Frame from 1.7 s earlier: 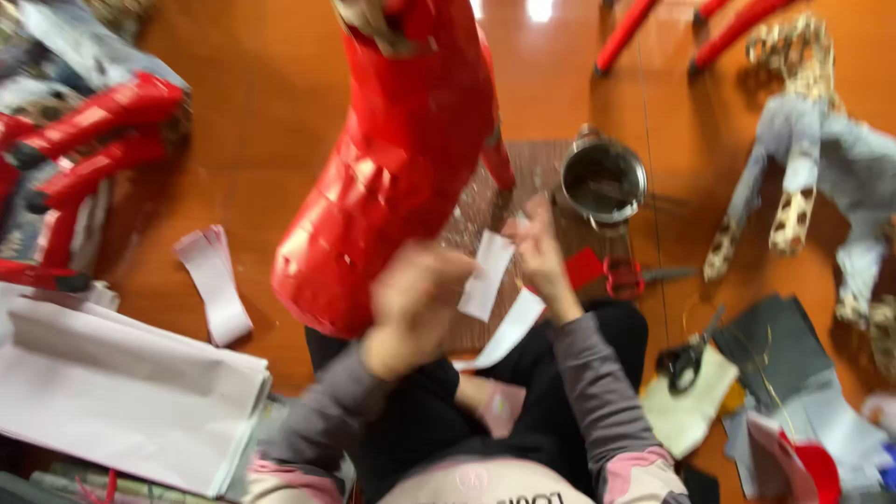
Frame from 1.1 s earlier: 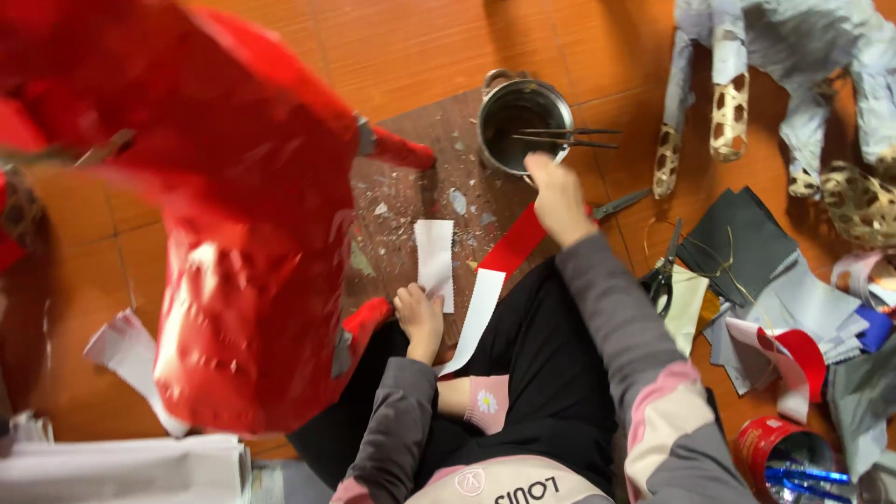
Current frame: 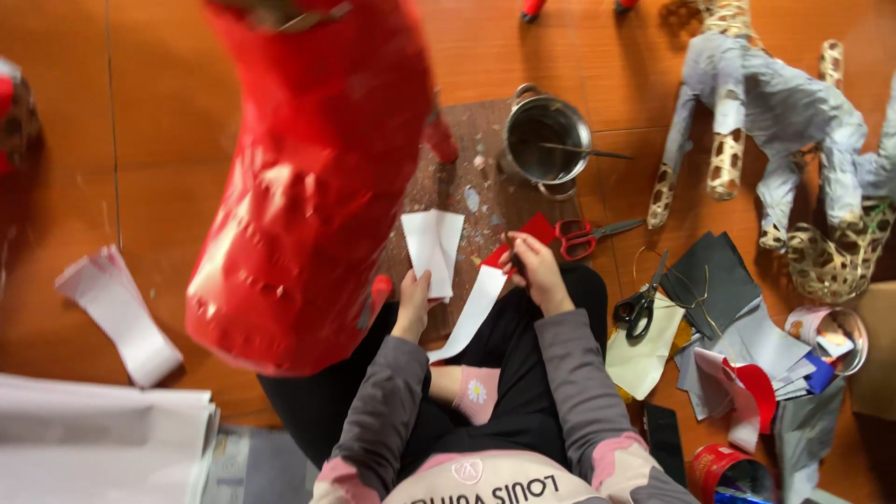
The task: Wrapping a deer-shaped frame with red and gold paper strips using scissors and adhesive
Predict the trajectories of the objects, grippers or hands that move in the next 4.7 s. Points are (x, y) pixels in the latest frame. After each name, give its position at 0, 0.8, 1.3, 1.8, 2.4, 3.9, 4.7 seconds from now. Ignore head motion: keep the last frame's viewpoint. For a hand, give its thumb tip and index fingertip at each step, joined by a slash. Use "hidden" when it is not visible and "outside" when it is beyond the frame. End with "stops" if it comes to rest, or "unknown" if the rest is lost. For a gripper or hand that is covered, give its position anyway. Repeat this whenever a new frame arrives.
wooden glue stick: (510, 260) (451, 302) (457, 279) (446, 256) (448, 246) (580, 182) (580, 182)
red paper strip with white back: (426, 252) (438, 270) (433, 273) (426, 265) (421, 264) (472, 152) (469, 327)
red paper strip with white back: (451, 238) (442, 246) (437, 250) stops
left hand: (428, 269)/(426, 265) (413, 268)/(423, 270) (416, 275)/(413, 277) (424, 288)/(427, 288) (417, 291)/(410, 285) (483, 197)/(483, 173) (435, 343)/(431, 324)
right hand: (516, 240)/(506, 233) (491, 333)/(481, 321) (497, 319)/(486, 294) (476, 288)/(458, 263) (474, 284)/(460, 259) (564, 194)/(542, 183) (518, 275)/(513, 272)

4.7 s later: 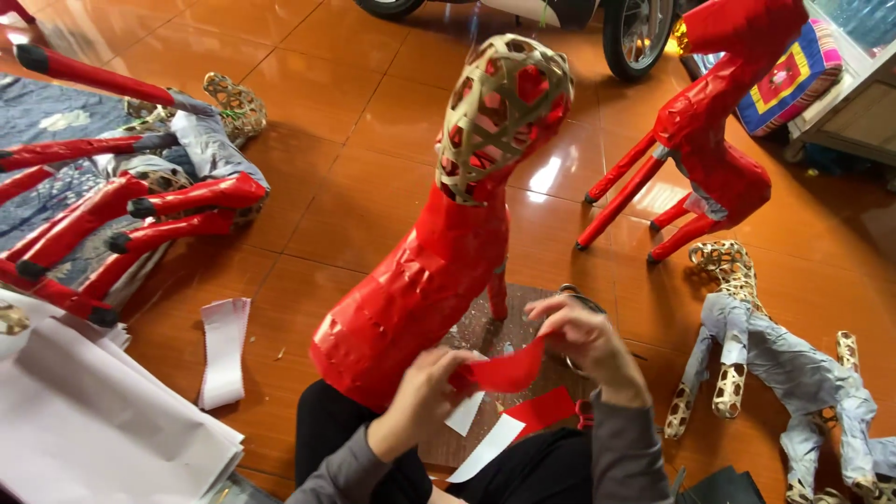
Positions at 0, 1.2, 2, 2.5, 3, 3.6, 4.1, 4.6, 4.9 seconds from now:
red paper strip with white back: (504, 371) (464, 195) (474, 190) (467, 191) (470, 195) (469, 190) (477, 190) stops
left hand: (477, 385)/(481, 363) (435, 130)/(443, 135) (442, 135)/(452, 137) (450, 138)/(453, 136) (457, 131)/(464, 120) (426, 132)/(468, 153) (436, 113)/(471, 115) (439, 126)/(467, 121) (442, 123)/(498, 131)
right hand: (541, 343)/(539, 337) (512, 195)/(514, 195) (516, 186)/(513, 189) (509, 183)/(515, 174) (503, 182)/(506, 156) (523, 170)/(521, 171) (534, 171)/(528, 165) (517, 183)/(526, 152) (530, 185)/(503, 178)

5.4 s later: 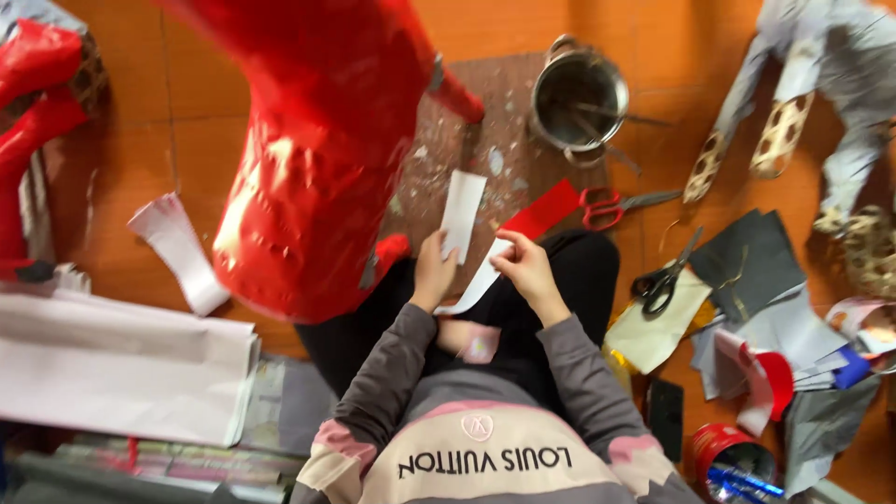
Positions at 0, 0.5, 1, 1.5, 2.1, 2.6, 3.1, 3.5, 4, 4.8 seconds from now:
wooden glue stick: (610, 146) (583, 123) (553, 153) (541, 219) (467, 233) (486, 285) (465, 215) (480, 211) (483, 216) (549, 164)
red paper strip with white back: (461, 216) (463, 204) (457, 223) (454, 221) (458, 219) (460, 217) (462, 224) (459, 220) (459, 222) (479, 205)
left hand: (455, 250)/(446, 230) (465, 237)/(443, 224) (446, 242)/(445, 235) (456, 235)/(455, 235) (458, 230)/(451, 227) (451, 232)/(448, 231) (452, 236)/(450, 237) (452, 234)/(449, 234) (451, 235)/(447, 238) (470, 198)/(482, 202)
right hand: (491, 260)/(495, 235) (598, 142)/(585, 122) (556, 192)/(563, 169) (544, 206)/(533, 199) (497, 264)/(485, 245) (499, 312)/(497, 293) (491, 255)/(477, 227) (503, 252)/(488, 222) (500, 255)/(489, 223) (515, 209)/(496, 165)

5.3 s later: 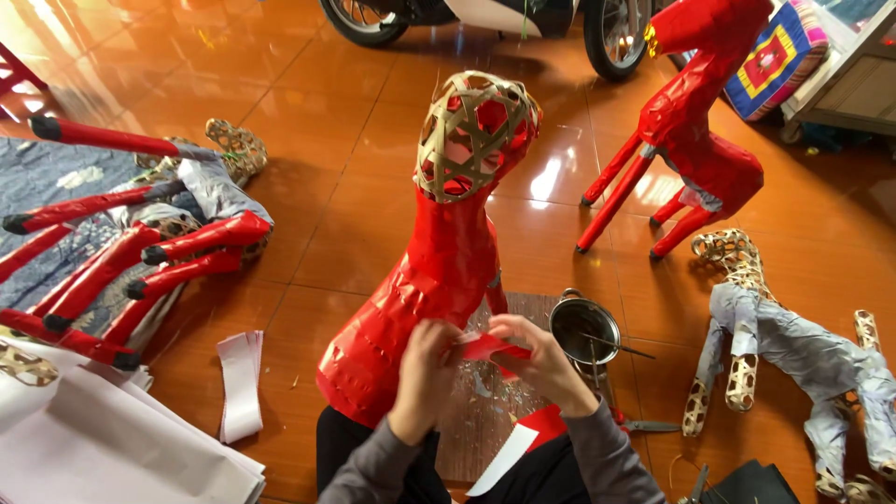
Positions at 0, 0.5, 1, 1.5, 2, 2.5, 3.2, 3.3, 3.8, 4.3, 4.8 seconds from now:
wooden glue stick: (594, 367) (594, 367) (594, 367) (594, 367) (594, 367) (594, 367) (594, 367) (594, 367) (599, 359) (566, 359) (583, 348)
red paper strip with white back: (486, 349) (447, 199) (455, 199) (454, 202) (452, 198) (450, 198) hidden hidden hidden hidden hidden
long red paper strip with white back: (504, 459) (504, 459) (504, 459) (504, 459) (504, 459) (504, 459) (504, 467) (504, 473) (477, 442) (468, 441) (452, 427)
left hand: (464, 348)/(460, 344) (395, 172)/(401, 164) (420, 149)/(427, 156) (435, 154)/(432, 152) (402, 162)/(426, 147) (398, 158)/(452, 162) (485, 464)/(480, 458) (488, 462)/(473, 468) (500, 468)/(487, 454) (449, 449)/(444, 429) (535, 444)/(519, 409)
right hand: (491, 358)/(489, 323) (499, 211)/(499, 207) (487, 195)/(492, 192) (482, 192)/(490, 187) (505, 196)/(526, 173) (507, 166)/(539, 148) (585, 428)/(581, 420) (588, 418)/(585, 407) (596, 380)/(599, 373) (574, 390)/(560, 390) (581, 381)/(568, 373)

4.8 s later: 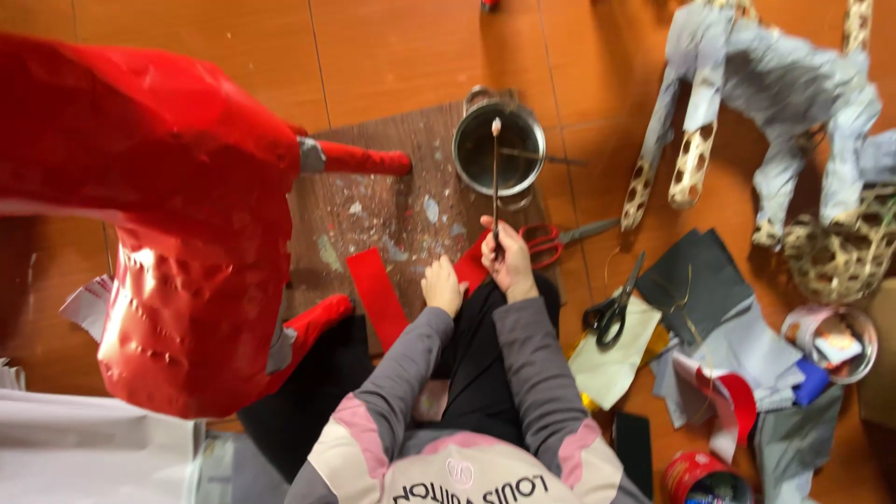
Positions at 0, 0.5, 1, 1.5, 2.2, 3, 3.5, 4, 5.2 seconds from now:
wooden glue stick: (496, 182) (497, 178) (491, 184) (479, 191) (393, 268) (423, 304) (449, 318) hidden hidden
red paper strip with white back: (472, 266) (474, 250) (429, 241) (381, 243) (399, 266) (401, 264) (398, 252) (406, 247) outside
left hand: (468, 286)/(445, 257) (472, 295)/(452, 263) (418, 277)/(404, 250) (381, 276)/(379, 276) (395, 305)/(374, 295) (406, 283)/(406, 276) (377, 253)/(390, 245) (377, 259)/(398, 251) outside
right hand: (497, 225)/(482, 217) (496, 225)/(482, 215) (493, 228)/(476, 221) (480, 242)/(466, 237) (409, 293)/(396, 277) (449, 346)/(436, 324) (483, 368)/(464, 339) (448, 266)/(433, 259) outside

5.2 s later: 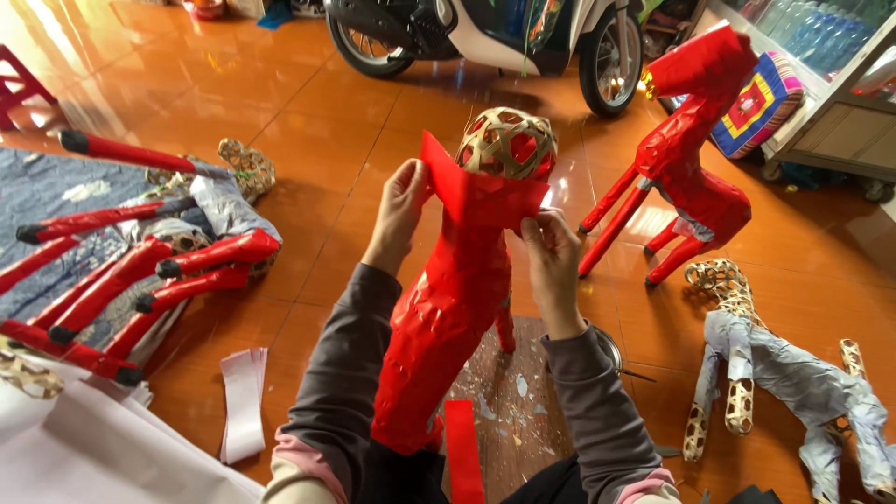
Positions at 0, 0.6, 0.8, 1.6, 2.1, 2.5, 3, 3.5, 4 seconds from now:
wooden glue stick: hidden hidden (604, 386) (604, 386) (604, 386) (597, 370) (554, 383) (502, 427) (483, 432)
left hand: (424, 162)/(439, 170) (448, 159)/(456, 171) (453, 164)/(458, 172) (495, 430)/(501, 421) (454, 471)/(468, 433) (468, 455)/(469, 455) (473, 449)/(469, 417) (471, 468)/(465, 450) (463, 468)/(454, 466)
right hand: (525, 218)/(523, 231) (515, 211)/(510, 219) (511, 210)/(513, 217) (457, 474)/(452, 471) (475, 464)/(476, 462) (601, 392)/(598, 378) (555, 409)/(543, 407) (518, 461)/(514, 447) (499, 473)/(492, 449)

